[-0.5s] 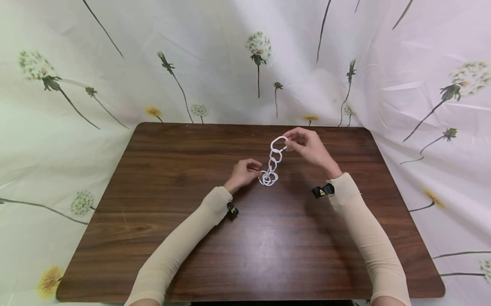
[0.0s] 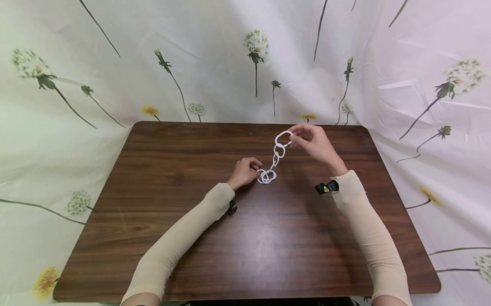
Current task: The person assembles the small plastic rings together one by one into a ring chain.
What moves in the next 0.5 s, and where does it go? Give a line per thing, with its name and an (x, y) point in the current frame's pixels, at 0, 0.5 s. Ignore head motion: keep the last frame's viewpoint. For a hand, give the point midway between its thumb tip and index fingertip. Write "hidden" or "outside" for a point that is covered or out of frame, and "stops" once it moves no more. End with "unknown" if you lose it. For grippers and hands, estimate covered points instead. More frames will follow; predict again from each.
right hand: (280, 135) (291, 132)

